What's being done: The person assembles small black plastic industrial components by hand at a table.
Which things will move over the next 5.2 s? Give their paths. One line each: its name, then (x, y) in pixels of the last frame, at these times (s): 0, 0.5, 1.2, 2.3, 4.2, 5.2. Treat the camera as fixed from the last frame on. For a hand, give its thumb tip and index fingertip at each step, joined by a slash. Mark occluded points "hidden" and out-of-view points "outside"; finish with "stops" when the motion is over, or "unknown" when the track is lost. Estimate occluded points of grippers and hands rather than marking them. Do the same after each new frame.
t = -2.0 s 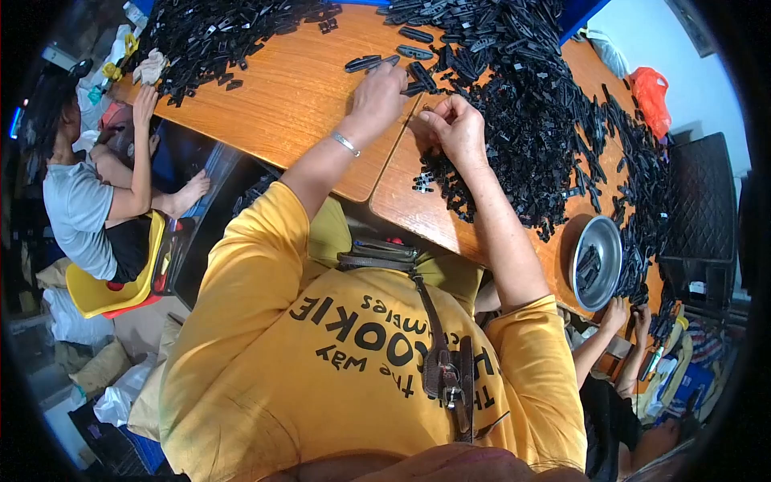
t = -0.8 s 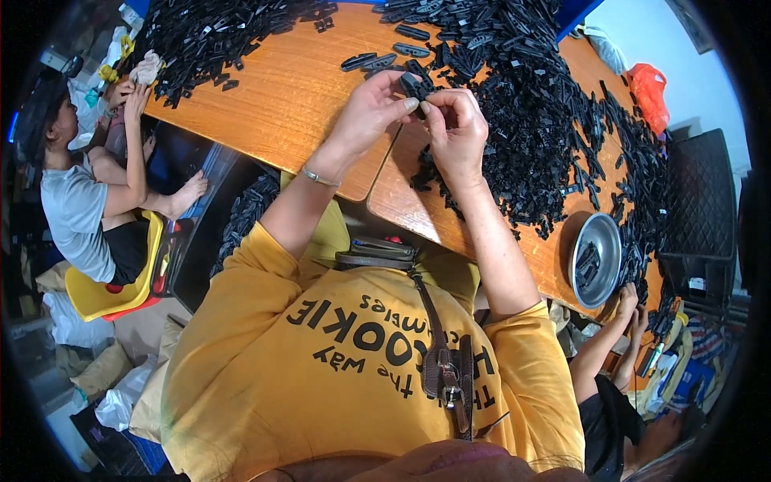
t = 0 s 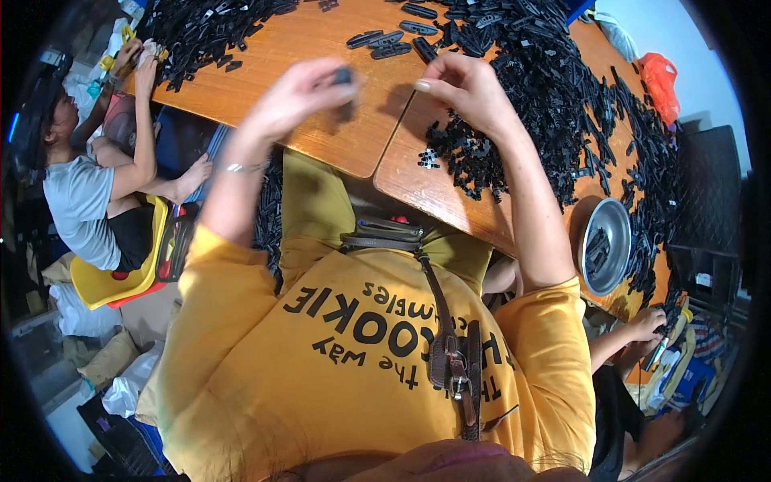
black oblong plastic part: (390, 51) (390, 51) (403, 65) (405, 93) hidden hidden
black oblong plastic part: (425, 51) (425, 51) (425, 51) (425, 51) (417, 58) (402, 74)
left hand: (356, 93)/(361, 90) (345, 82)/(344, 69) (402, 78)/(399, 63) (411, 107)/(420, 91) (416, 66)/(422, 46) (411, 85)/(414, 69)
right hand: (419, 85)/(434, 86) (438, 125)/(427, 124) (419, 88)/(435, 83) (421, 104)/(428, 95) (435, 65)/(444, 62) (404, 97)/(421, 88)

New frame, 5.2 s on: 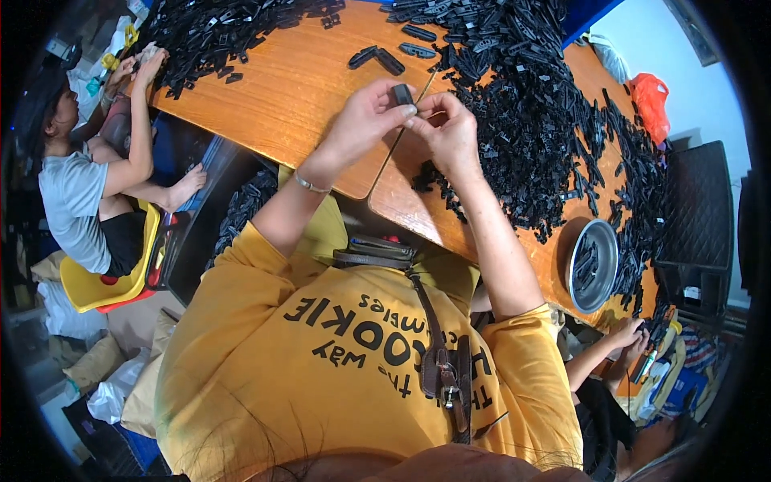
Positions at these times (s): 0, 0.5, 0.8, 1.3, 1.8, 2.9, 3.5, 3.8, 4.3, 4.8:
black oblong plastic part: (390, 61) (390, 61) (390, 61) (416, 77) (423, 84) (407, 106) (368, 132) hidden hidden hidden
left hand: (411, 109)/(415, 94) (262, 179)/(268, 162) (367, 77)/(378, 61) (414, 82)/(415, 77) (421, 90)/(429, 74) (412, 86)/(422, 97) (364, 137)/(377, 119) (259, 178)/(261, 165) (359, 54)/(353, 43) (362, 74)/(357, 62)
right hand: (402, 120)/(419, 112) (419, 140)/(424, 134) (444, 138)/(442, 131) (440, 104)/(449, 105) (433, 94)/(442, 92) (437, 112)/(431, 105) (393, 146)/(403, 128) (425, 191)/(421, 177) (429, 138)/(432, 127) (428, 130)/(440, 124)

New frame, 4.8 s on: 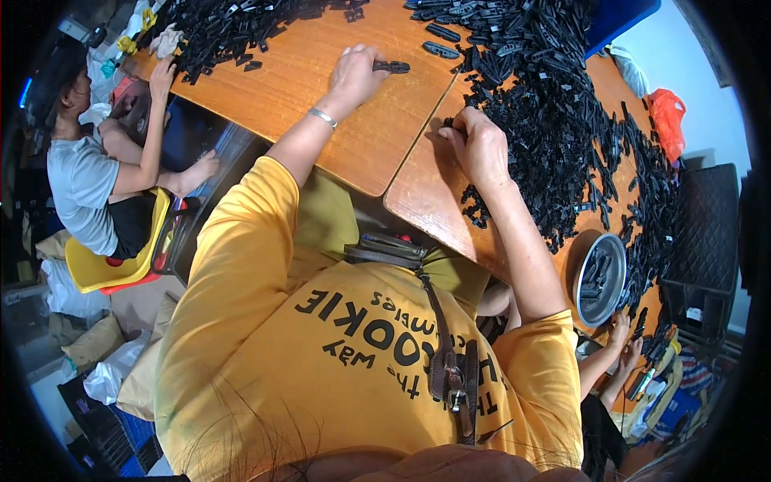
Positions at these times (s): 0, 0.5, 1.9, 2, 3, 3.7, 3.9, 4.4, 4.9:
black oblong plastic part: (390, 66) (435, 86) hidden hidden hidden hidden hidden hidden hidden
black oblong plastic part: (441, 49) (441, 49) (441, 49) (441, 49) (435, 63) (456, 81) (465, 82) (463, 90) (459, 113)
left hand: (384, 71)/(380, 59) (433, 97)/(437, 80) (274, 160)/(281, 148) (269, 161)/(276, 149) (436, 63)/(433, 67) (447, 78)/(460, 70) (458, 82)/(474, 70) (457, 70)/(476, 81) (459, 105)/(463, 110)
right hand: (448, 133)/(461, 128) (456, 100)/(463, 98) (464, 132)/(469, 126) (463, 141)/(464, 134) (452, 146)/(449, 135) (471, 100)/(484, 101) (479, 101)/(487, 100) (479, 108)/(481, 107) (466, 120)/(472, 114)

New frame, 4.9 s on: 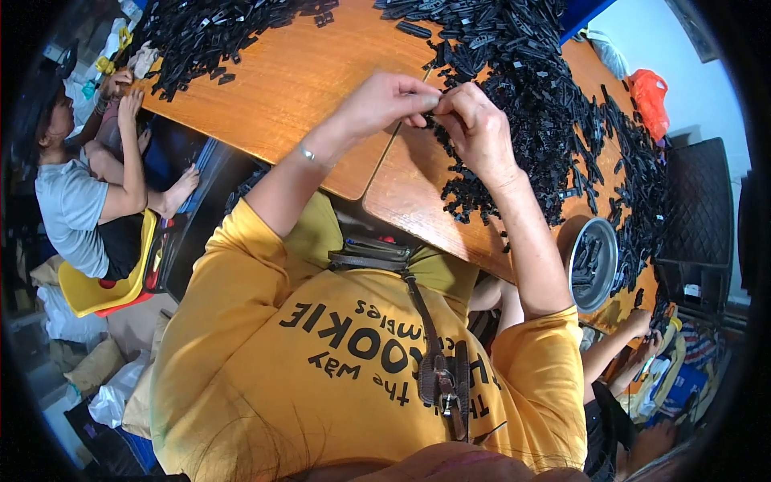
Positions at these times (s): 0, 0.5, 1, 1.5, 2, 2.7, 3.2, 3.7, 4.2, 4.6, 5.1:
black oblong plastic part: (431, 107) (358, 152) hidden hidden hidden hidden hidden hidden hidden hidden hidden
left hand: (431, 100)/(436, 105) (356, 156)/(369, 137) (295, 211)/(295, 208) (374, 287)/(397, 260) (291, 280)/(331, 234) (253, 338)/(274, 301) (252, 325)/(261, 285) (260, 286)/(266, 259) (414, 61)/(427, 56) (434, 56)/(445, 50) (435, 100)/(444, 95)
right hand: (439, 114)/(444, 108) (376, 174)/(389, 162) (405, 261)/(390, 251) (402, 286)/(394, 279) (341, 251)/(335, 263) (502, 474)/(496, 454) (619, 445)/(609, 434) (463, 153)/(458, 141) (447, 107)/(443, 102) (445, 120)/(446, 106) (455, 111)/(459, 101)

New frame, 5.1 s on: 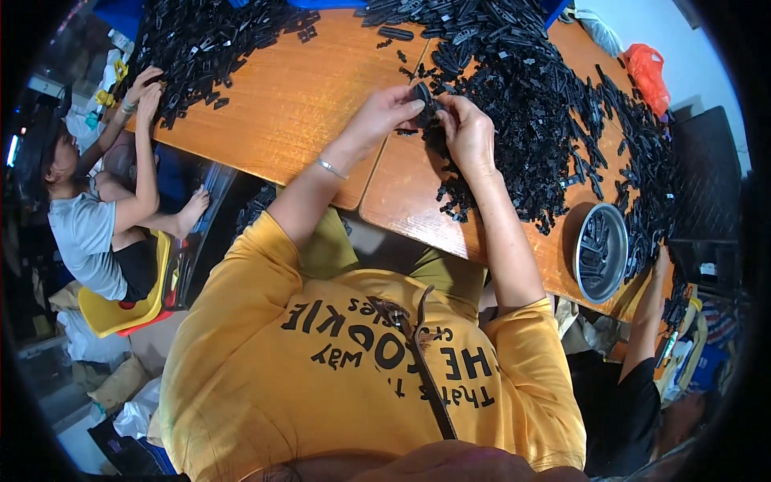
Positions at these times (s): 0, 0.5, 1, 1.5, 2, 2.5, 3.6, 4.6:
black oblong plastic part: (395, 34) (395, 34) (395, 34) (395, 34) (395, 34) (395, 34) (395, 34) (422, 64)
black oblong plastic part: (422, 104) (436, 116) (424, 98) (417, 99) (400, 119) (392, 136) hidden hidden
left hand: (419, 103)/(428, 97) (434, 121)/(434, 105) (417, 95)/(429, 86) (403, 87)/(422, 82) (402, 91)/(418, 105) (388, 127)/(399, 131) (304, 110)/(307, 98) (411, 65)/(420, 57)
right hand: (441, 111)/(444, 100) (450, 110)/(452, 107) (453, 100)/(455, 95) (440, 105)/(447, 104) (423, 121)/(423, 116) (404, 146)/(405, 137) (413, 138)/(416, 133) (441, 74)/(450, 71)

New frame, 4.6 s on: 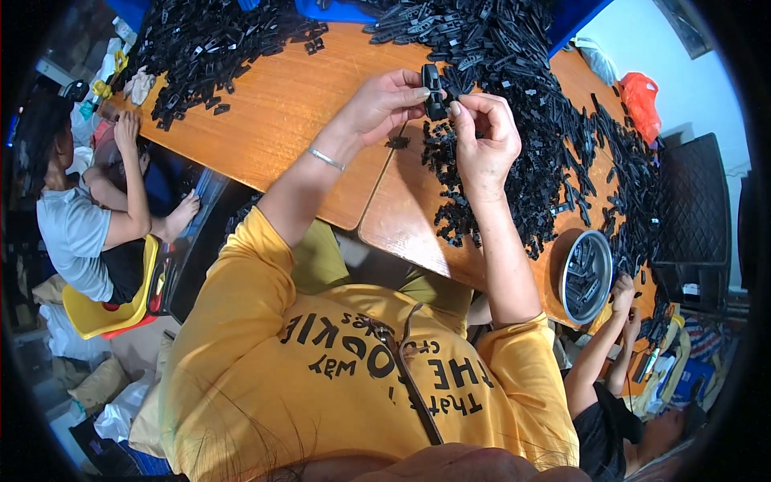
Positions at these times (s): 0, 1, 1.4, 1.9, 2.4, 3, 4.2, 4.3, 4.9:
black oblong plastic part: (432, 92) (383, 134) (265, 202) hidden hidden hidden hidden hidden hidden
black oblong plastic part: hidden hidden hidden hidden hidden (449, 102) (377, 161) (363, 168) hidden
left hand: (422, 91)/(431, 84) (390, 147)/(393, 128) (266, 215)/(270, 202) (418, 93)/(427, 83) (436, 92)/(435, 86) (440, 105)/(453, 96) (378, 168)/(389, 152) (364, 175)/(375, 158) (404, 89)/(412, 83)
right hand: (452, 105)/(462, 103) (379, 156)/(400, 146) (345, 189)/(354, 181) (404, 147)/(403, 141) (432, 140)/(434, 136) (459, 119)/(468, 116) (381, 180)/(394, 172) (368, 188)/(381, 180) (396, 161)/(393, 155)

